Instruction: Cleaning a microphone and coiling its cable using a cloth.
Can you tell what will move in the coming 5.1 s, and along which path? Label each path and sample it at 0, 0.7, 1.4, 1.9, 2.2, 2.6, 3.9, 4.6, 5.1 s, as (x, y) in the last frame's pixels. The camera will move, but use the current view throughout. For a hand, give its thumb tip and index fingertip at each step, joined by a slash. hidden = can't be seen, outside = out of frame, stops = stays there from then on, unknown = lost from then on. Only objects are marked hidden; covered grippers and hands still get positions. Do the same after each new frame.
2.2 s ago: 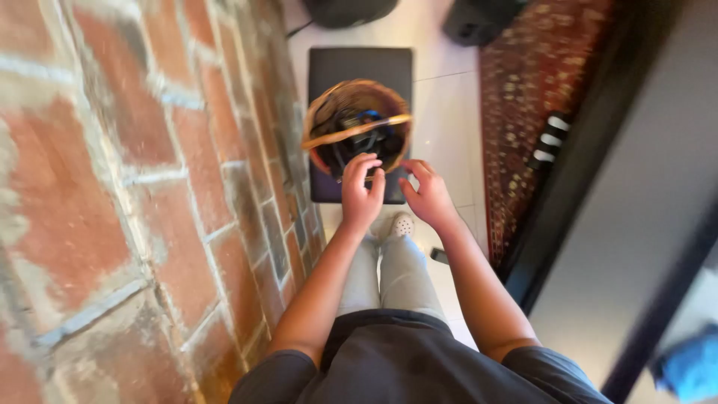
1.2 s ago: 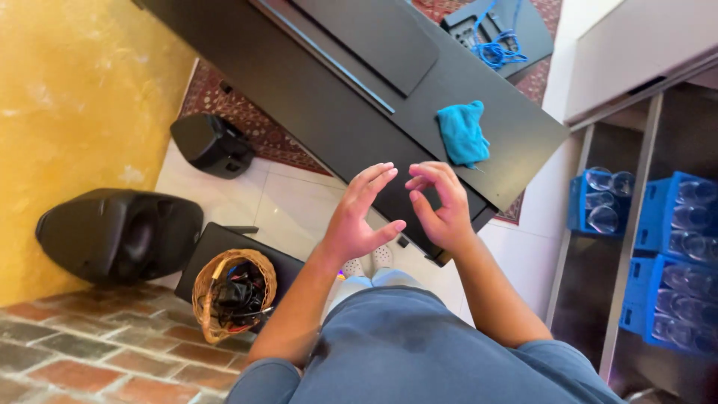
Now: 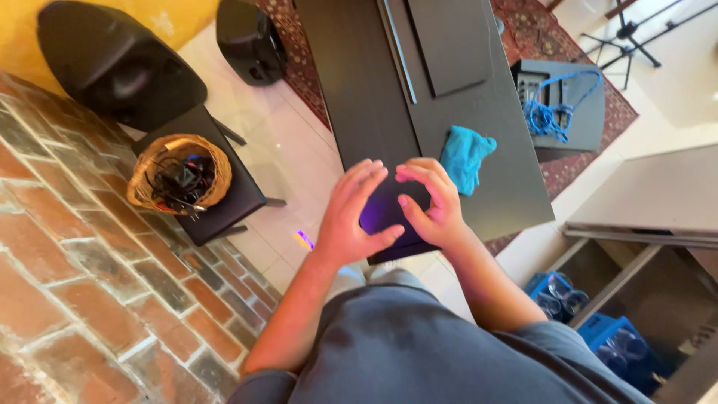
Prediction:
blue braided audio cable: (547, 113) (547, 113) (547, 113) (547, 113) (547, 113) (547, 113) (683, 33) outside (686, 87)
left hand: (401, 226)/(383, 171) (495, 191)/(484, 141) (619, 164)/(612, 117) outside outside (665, 48)/(661, 33) (696, 15)/outside outside (680, 101)/(691, 80)
right hand: (402, 196)/(402, 171) (508, 168)/(515, 144) (650, 136)/(662, 110) outside outside (658, 73)/(678, 38) (692, 33)/(694, 24) outside (702, 96)/(702, 56)

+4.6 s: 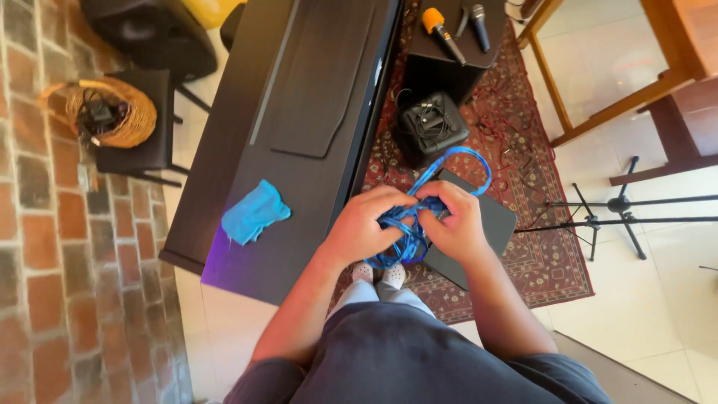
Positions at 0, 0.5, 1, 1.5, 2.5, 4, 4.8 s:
blue braided audio cable: (406, 224) (307, 230) (164, 261) (108, 235) (102, 167) (144, 47) (220, 2)
left hand: (408, 223)/(413, 202) (294, 240)/(290, 224) (147, 266)/(141, 252) (88, 238)/(73, 216) (66, 167)/(69, 153) (158, 13)/(156, 7) outside
right hand: (426, 208)/(423, 194) (308, 247)/(302, 206) (172, 257)/(163, 235) (117, 231)/(105, 213) (114, 183)/(127, 158) (85, 97)/(76, 79) (207, 30)/(212, 31)

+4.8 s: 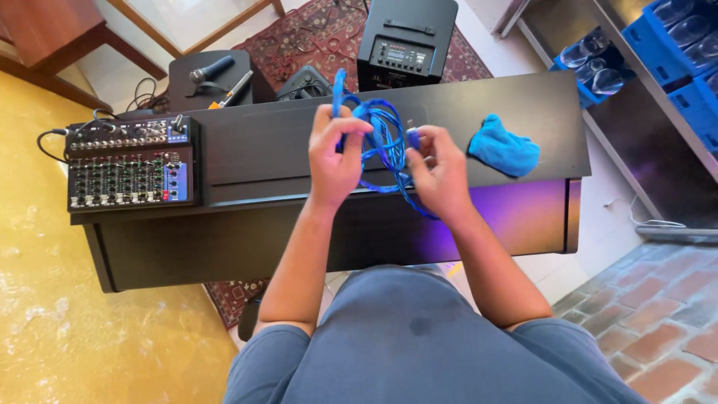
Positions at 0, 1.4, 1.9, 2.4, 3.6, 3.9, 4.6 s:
blue braided audio cable: (380, 141) (403, 133) (419, 166) (440, 191) (461, 165) (478, 165) (426, 204)
teal cleaning cloth: (503, 148) (503, 148) (503, 148) (503, 148) (501, 136) (512, 111) (389, 123)
left hand: (365, 125)/(366, 128) (400, 123)/(398, 108) (422, 148)/(417, 131) (394, 112)/(401, 121) (500, 129)/(496, 129) (496, 115)/(491, 107) (399, 146)/(409, 134)
right hand: (410, 153)/(417, 134) (415, 146)/(421, 147) (467, 112)/(453, 122) (473, 136)/(470, 118) (495, 152)/(501, 135) (516, 122)/(524, 111) (411, 147)/(391, 109)

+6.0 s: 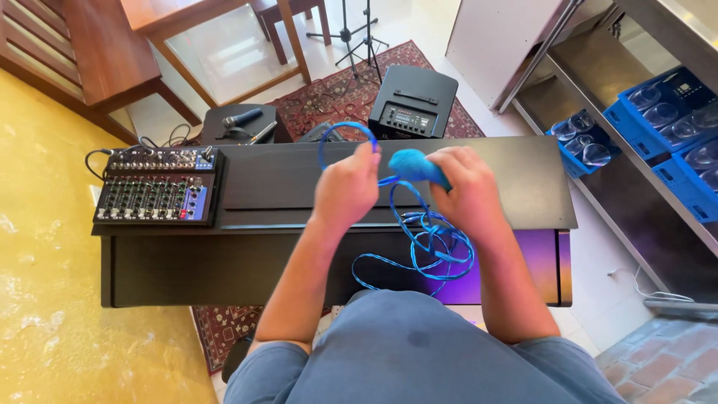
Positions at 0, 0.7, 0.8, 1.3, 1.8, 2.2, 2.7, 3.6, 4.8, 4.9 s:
blue braided audio cable: (424, 224) (417, 199) (412, 195) (391, 193) (403, 183) (403, 186) (413, 209) (357, 153) (371, 179) (371, 177)
teal cleaning cloth: (416, 167) (454, 137) (467, 137) (397, 181) (433, 152) (426, 146) (438, 152) (439, 155) (411, 195) (412, 195)
left hand: (377, 156)/(375, 152) (375, 192)/(366, 212) (342, 192)/(342, 215) (375, 152)/(383, 155) (374, 162)/(364, 161) (411, 198)/(407, 201) (419, 225)/(405, 227) (387, 155)/(371, 141) (378, 140)/(376, 163) (378, 141)/(379, 158)
right hand: (435, 179)/(429, 160) (461, 142)/(462, 130) (471, 137)/(477, 126) (404, 192)/(396, 172) (451, 164)/(448, 145) (443, 154)/(438, 134) (446, 155)/(445, 137) (453, 164)/(454, 148) (392, 208)/(407, 183) (395, 200)/(407, 183)

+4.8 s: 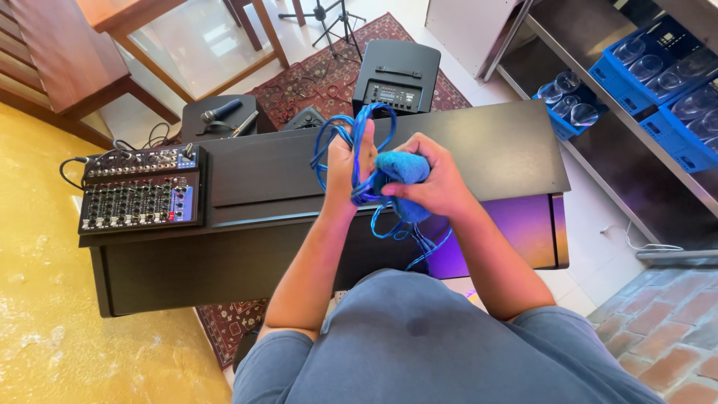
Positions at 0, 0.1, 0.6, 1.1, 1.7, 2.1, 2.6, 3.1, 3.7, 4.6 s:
blue braided audio cable: (361, 163) (361, 160) (359, 130) (353, 146) (332, 145) (367, 166) (370, 151) (361, 145) (345, 151) (358, 190)
teal cleaning cloth: (404, 175) (405, 175) (439, 132) (407, 155) (400, 154) (409, 179) (438, 134) (446, 145) (403, 147) (470, 120)
left hand: (365, 121)/(365, 145) (365, 122)/(367, 140) (365, 129)/(362, 148) (386, 147)/(383, 161) (316, 129)/(324, 121) (407, 152)/(408, 139) (401, 152)/(392, 147) (397, 141)/(391, 135) (383, 142)/(384, 138) (361, 232)/(360, 225)
right hand: (386, 190)/(399, 163) (388, 181)/(399, 163) (424, 129)/(438, 116) (394, 164)/(405, 137) (399, 163)/(402, 151) (400, 186)/(399, 168) (428, 141)/(441, 123) (440, 149)/(449, 131) (393, 162)/(403, 132) (460, 130)/(470, 117)

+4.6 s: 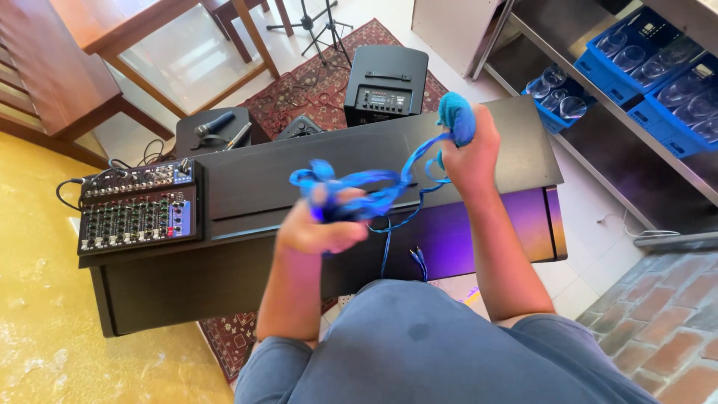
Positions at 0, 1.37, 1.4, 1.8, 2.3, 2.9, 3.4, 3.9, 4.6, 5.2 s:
blue braided audio cable: (350, 193) (317, 156) (319, 153) (354, 162) (303, 147) (338, 152) (378, 194) (333, 166) (364, 164) (381, 172)
teal cleaning cloth: (455, 119) (409, 140) (411, 140) (406, 134) (411, 139) (391, 166) (418, 176) (414, 151) (432, 130) (417, 132)
left hand: (354, 234)/(353, 228) (382, 158)/(346, 106) (384, 164)/(346, 109) (391, 167)/(380, 183) (302, 138)/(307, 121) (364, 166)/(349, 148) (391, 223)/(398, 196) (352, 180)/(348, 170) (392, 168)/(386, 159) (382, 187)/(380, 189)
right hand: (447, 128)/(456, 116) (418, 159)/(415, 131) (419, 156)/(417, 129) (408, 133)/(411, 116) (419, 153)/(413, 133) (396, 183)/(394, 183) (398, 188)/(397, 190) (402, 163)/(402, 154) (414, 148)/(416, 116) (397, 155)/(404, 125)

